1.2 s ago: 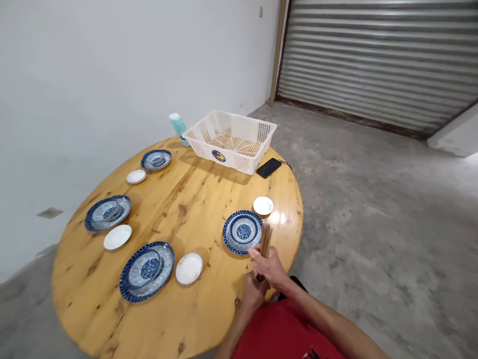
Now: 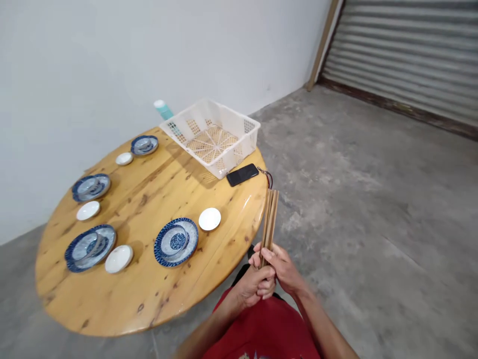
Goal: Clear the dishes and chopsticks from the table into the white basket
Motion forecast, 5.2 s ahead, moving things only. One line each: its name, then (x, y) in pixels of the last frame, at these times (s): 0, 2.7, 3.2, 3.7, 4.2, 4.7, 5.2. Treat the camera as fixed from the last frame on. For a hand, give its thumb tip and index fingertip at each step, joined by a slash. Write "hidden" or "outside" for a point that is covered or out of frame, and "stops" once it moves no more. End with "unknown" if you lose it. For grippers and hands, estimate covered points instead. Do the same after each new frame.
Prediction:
bundle of wooden chopsticks: (268, 229) (233, 139) (231, 137) (234, 140) (234, 140) hidden hidden
left hand: (277, 272)/(264, 276) (221, 189)/(225, 192) (221, 188)/(226, 191) (224, 189)/(230, 191) (236, 212)/(239, 212) (226, 309)/(230, 301) outside
right hand: (264, 250)/(258, 251) (234, 141)/(238, 140) (231, 137)/(236, 135) unknown

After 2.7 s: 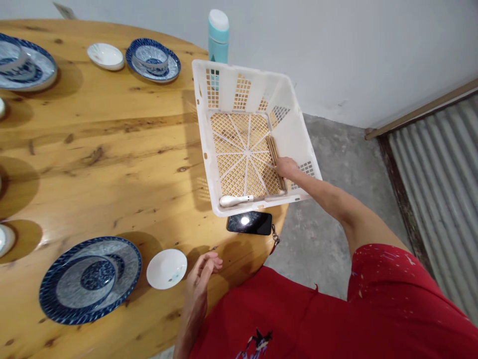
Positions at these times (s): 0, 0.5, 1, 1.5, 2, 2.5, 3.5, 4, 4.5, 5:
left hand: (213, 259)/(216, 256) (215, 263)/(219, 260) (217, 277)/(223, 274) (209, 332)/(213, 323) outside outside unknown

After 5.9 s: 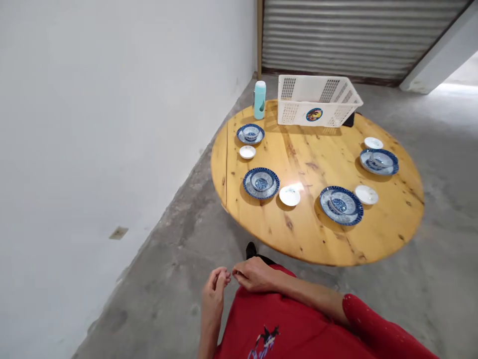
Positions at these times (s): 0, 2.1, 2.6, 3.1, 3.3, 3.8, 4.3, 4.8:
blue patterned bowl: (250, 133) (255, 138) (263, 183) (262, 185) (262, 186) (259, 191) (271, 225) (316, 291)
left hand: (225, 273)/(228, 272) (245, 127)/(244, 132) (256, 166)/(254, 169) (258, 169)/(261, 168) (258, 170)/(260, 169) (254, 175)/(254, 179) (269, 209)/(271, 209) (317, 278)/(317, 275)
right hand: (237, 279)/(233, 279) (256, 182)/(255, 184) (266, 177)/(273, 179) (269, 182)/(276, 181) (269, 183)/(276, 183) (261, 190)/(259, 191) (280, 232)/(277, 231) (333, 313)/(325, 307)

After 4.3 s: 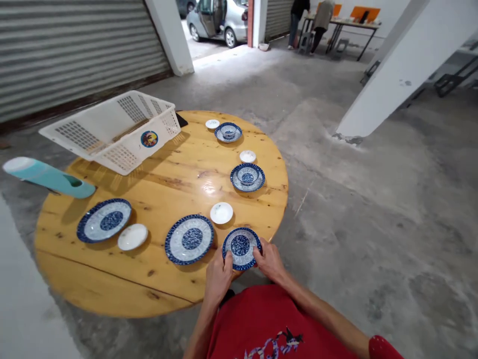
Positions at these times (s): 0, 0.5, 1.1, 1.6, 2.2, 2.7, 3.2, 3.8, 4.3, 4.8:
blue patterned bowl: (242, 248) (307, 232) (266, 176) (248, 171) (246, 173) (254, 170) (298, 152) (314, 137) (271, 118) (237, 115)
left hand: (230, 250)/(230, 244) (298, 234)/(295, 230) (257, 180)/(254, 182) (241, 175)/(235, 175) (241, 175)/(234, 177) (248, 172)/(242, 174) (295, 150)/(289, 152) (312, 134)/(305, 138) (269, 117)/(265, 122) (234, 117)/(232, 122)
right hand: (256, 246)/(253, 248) (318, 233)/(313, 235) (275, 173)/(275, 178) (256, 166)/(256, 167) (254, 168)/(253, 167) (261, 166)/(259, 169) (305, 149)/(298, 152) (318, 135)/(314, 140) (275, 116)/(274, 119) (242, 112)/(241, 114)

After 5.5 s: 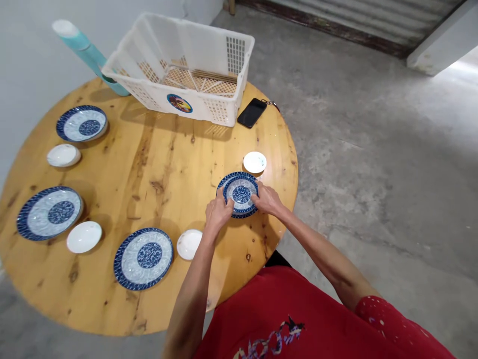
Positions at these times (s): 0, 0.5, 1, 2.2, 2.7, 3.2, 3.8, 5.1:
blue patterned bowl: (241, 193) (239, 195) (252, 204) (387, 237) (386, 156) (342, 113) (301, 69) (164, 79)
right hand: (254, 196)/(256, 182) (249, 194)/(251, 192) (261, 214)/(257, 205) (402, 241)/(387, 230) (389, 165)/(382, 168) (352, 108)/(345, 114) (312, 58)/(303, 65) (174, 71)/(170, 72)

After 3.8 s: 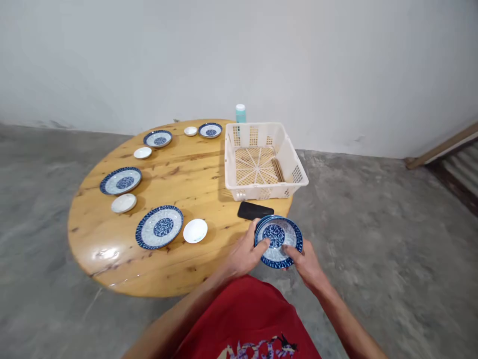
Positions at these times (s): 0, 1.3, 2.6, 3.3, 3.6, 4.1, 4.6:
blue patterned bowl: (278, 241) (249, 148) (240, 141) stops
left hand: (267, 240)/(263, 222) (247, 146)/(245, 147) (245, 141)/(244, 146) (206, 195)/(203, 199) (211, 225)/(213, 224) outside outside
right hand: (283, 248)/(279, 242) (253, 150)/(252, 149) (244, 140)/(246, 145) (269, 138)/(264, 138) (272, 174)/(269, 173) (176, 324)/(175, 322) (132, 319)/(131, 322)

